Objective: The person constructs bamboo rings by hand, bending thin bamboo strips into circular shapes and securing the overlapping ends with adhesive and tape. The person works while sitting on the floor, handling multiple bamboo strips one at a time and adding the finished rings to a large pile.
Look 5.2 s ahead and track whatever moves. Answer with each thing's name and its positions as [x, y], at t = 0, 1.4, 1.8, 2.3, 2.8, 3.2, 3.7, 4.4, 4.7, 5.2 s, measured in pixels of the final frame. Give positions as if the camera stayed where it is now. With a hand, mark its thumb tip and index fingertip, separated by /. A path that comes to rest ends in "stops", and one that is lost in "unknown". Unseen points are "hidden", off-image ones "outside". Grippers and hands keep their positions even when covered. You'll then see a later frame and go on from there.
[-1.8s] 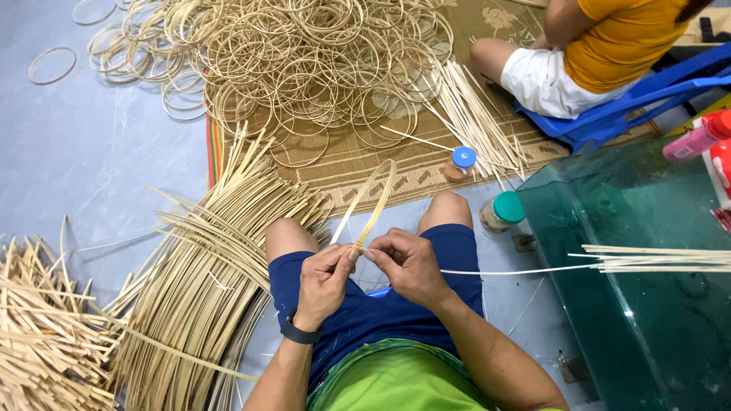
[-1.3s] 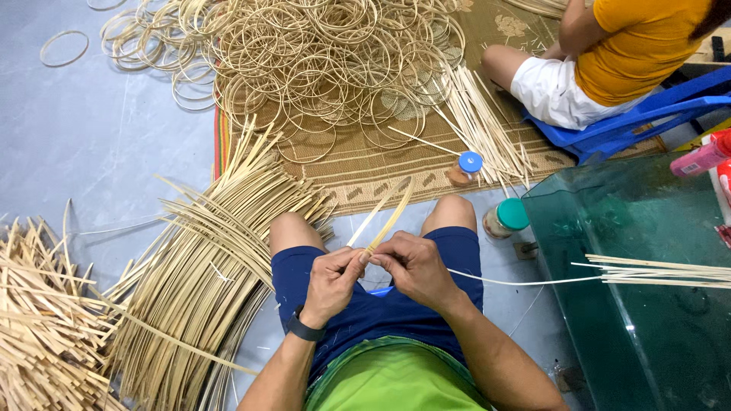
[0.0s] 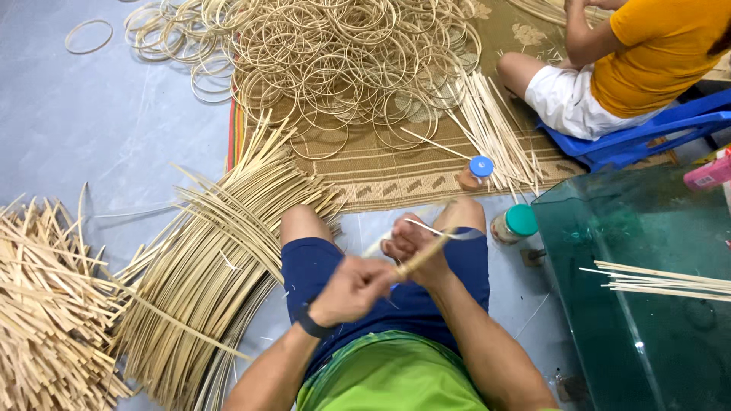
bamboo strip ring: [409, 237] [381, 233] [365, 217] [381, 250] [387, 297] [391, 332] [319, 303] [344, 322] stops
thin white binding strip: [434, 231] [416, 221] [328, 296] [365, 235] [389, 267] [361, 265] [348, 272] [345, 297] [331, 288] [310, 255]
left hand: [391, 274]/[399, 279] [367, 271]/[375, 269] [345, 259]/[351, 241] [331, 262]/[323, 249] [338, 279]/[339, 272] [355, 276]/[359, 270] [345, 261]/[349, 262] [354, 261]/[357, 264] [340, 252]/[357, 268] [353, 258]/[348, 275]
right hand: [414, 221]/[399, 228] [368, 249]/[362, 245] [359, 286]/[357, 278] [336, 252]/[324, 252] [348, 271]/[349, 270] [351, 242]/[361, 242] [356, 273]/[350, 270] [362, 253]/[366, 251] [361, 261]/[366, 258] [362, 261]/[361, 256]

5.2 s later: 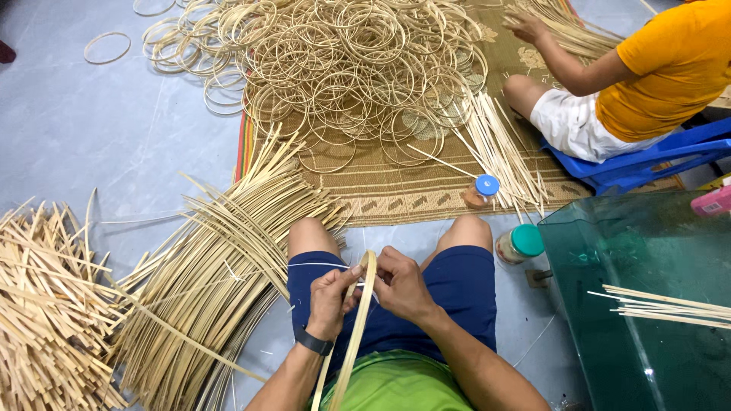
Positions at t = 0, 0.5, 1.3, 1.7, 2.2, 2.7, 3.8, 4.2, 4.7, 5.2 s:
bamboo strip ring: [347, 336] [373, 296] [400, 261] [417, 249] [385, 250] [414, 296] [394, 221] [394, 232] [397, 187] [400, 238]
thin white binding strip: [314, 265] [343, 245] [401, 322] [403, 278] [393, 252] [394, 234] [502, 187] [499, 189] [505, 194] [475, 167]
left hand: [356, 269]/[351, 285] [334, 238]/[332, 244] [365, 241]/[366, 232] [383, 246]/[377, 252] [346, 229]/[351, 230] [364, 217]/[385, 246] [310, 195]/[326, 213] [316, 185]/[323, 207] [306, 191]/[322, 213] [323, 200]/[333, 220]
right hand: [366, 272]/[365, 267] [410, 248]/[404, 239] [380, 293]/[393, 307] [383, 210]/[380, 211] [392, 266]/[389, 265] [378, 254]/[394, 235] [473, 189]/[448, 199] [472, 192]/[451, 213] [491, 187]/[468, 202] [457, 167]/[454, 192]

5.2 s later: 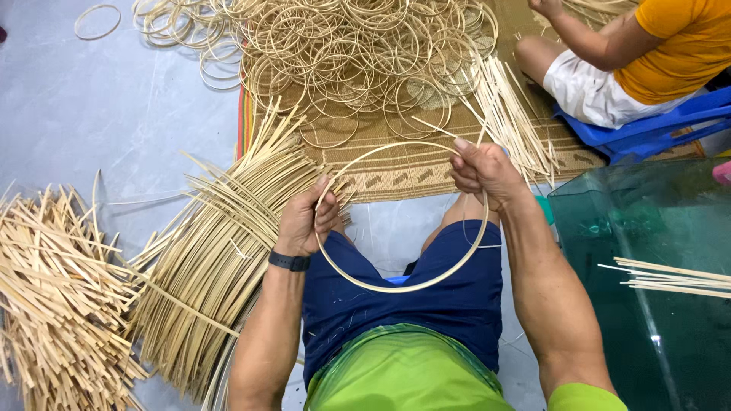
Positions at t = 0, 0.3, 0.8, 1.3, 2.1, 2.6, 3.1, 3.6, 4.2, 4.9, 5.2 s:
bamboo strip ring: [401, 216] [369, 238] hidden hidden hidden hidden hidden hidden hidden hidden hidden
bamboo strip ring: hidden hidden hidden [253, 229] [348, 254] [476, 265] [386, 283] [373, 250] [378, 257] [407, 237] [407, 239]
thin white binding strip: [481, 139] [505, 187] [460, 206] [459, 210] [523, 206] [623, 249] [541, 230] [453, 235] [448, 245] [463, 250] [463, 254]
left hand: [319, 177]/[331, 198] [296, 199]/[314, 211] [295, 259]/[287, 268] [294, 260]/[292, 266] [305, 275]/[304, 272] [230, 301]/[230, 298] [244, 222]/[252, 237] [355, 200]/[364, 211] [393, 229]/[389, 239] [390, 249]/[403, 249] [390, 251]/[404, 248]
right hand: [461, 139]/[458, 167] [413, 183]/[415, 187] [394, 191]/[396, 190] [464, 213]/[469, 212] [544, 182]/[521, 163] [678, 240]/[725, 239] [484, 209]/[487, 201] [434, 244]/[392, 231] [412, 239]/[412, 223] [417, 250]/[420, 232] [415, 252]/[417, 232]

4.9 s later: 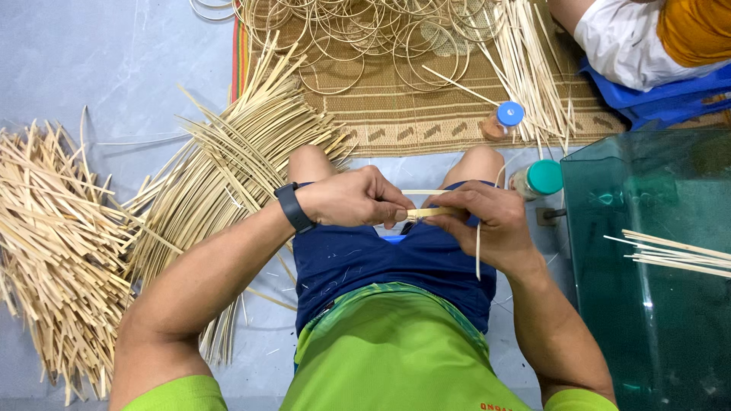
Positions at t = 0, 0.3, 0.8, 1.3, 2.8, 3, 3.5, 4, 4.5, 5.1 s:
bamboo strip ring: [420, 205] [420, 207] [417, 212] [414, 202] [449, 135] [468, 177] [397, 171] [472, 221] [392, 167] [400, 177]
thin white binding strip: [481, 223] [480, 227] [482, 226] [467, 225] [505, 196] [451, 181] [408, 118] [479, 203] [354, 261] [365, 92]
left hand: [401, 217]/[414, 217] [401, 219]/[416, 217] [404, 216]/[408, 221] [406, 198]/[410, 207] [402, 175]/[410, 178] [427, 208]/[432, 212] [412, 201]/[413, 199] [434, 252]/[438, 258] [395, 206]/[391, 205] [389, 220]/[399, 216]
right hand: [430, 220]/[435, 201] [428, 222]/[432, 202] [430, 216]/[437, 195] [428, 197]/[437, 197] [440, 170]/[447, 166] [419, 169]/[427, 170] [420, 192]/[418, 195] [407, 207]/[409, 220] [397, 231]/[387, 225] [385, 187]/[379, 185]

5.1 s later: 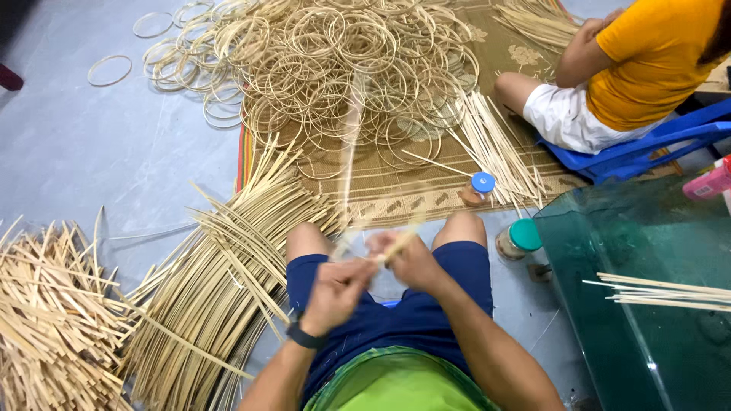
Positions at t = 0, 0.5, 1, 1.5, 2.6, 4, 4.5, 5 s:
bamboo strip ring: [383, 237] [371, 206] [377, 230] [359, 235] [337, 318] [346, 309] [400, 269] [391, 264]
thin white binding strip: [348, 171] [363, 300] [331, 221] [358, 249] [353, 259] [295, 235] [400, 302] [398, 290]
left hand: [376, 275]/[385, 272] [350, 249]/[361, 255] [369, 271]/[376, 271] [341, 265]/[337, 254] [345, 262]/[348, 264] [349, 247]/[350, 259] [371, 253]/[370, 243] [354, 246]/[356, 238]
right hand: [371, 248]/[366, 246] [388, 286]/[384, 285] [377, 268]/[376, 264] [342, 259]/[333, 262] [362, 265]/[360, 253] [379, 258]/[378, 252] [381, 247]/[384, 271] [385, 277]/[389, 286]

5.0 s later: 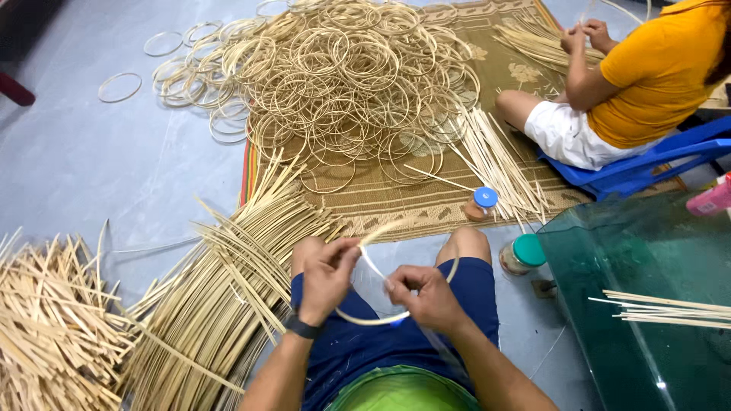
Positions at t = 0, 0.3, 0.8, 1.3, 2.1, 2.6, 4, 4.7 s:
bamboo strip ring: [395, 272] [431, 257] [409, 244] [298, 195] [422, 312] [414, 320] [402, 248] [397, 264]
thin white binding strip: [402, 297] [387, 240] [371, 224] [386, 317] [437, 213] [413, 237] hidden hidden
left hand: [358, 253]/[360, 245] [396, 258]/[388, 260] [349, 244]/[347, 244] [355, 262]/[359, 257] [365, 265]/[376, 254] [372, 223]/[377, 271] [325, 226]/[330, 246] [333, 210]/[338, 227]
right hand: [389, 285]/[393, 294] [394, 231]/[391, 228] [376, 227]/[373, 224] [414, 258]/[405, 270] [379, 271]/[390, 250] [377, 272]/[385, 257] [480, 205]/[459, 221] [458, 195]/[442, 218]

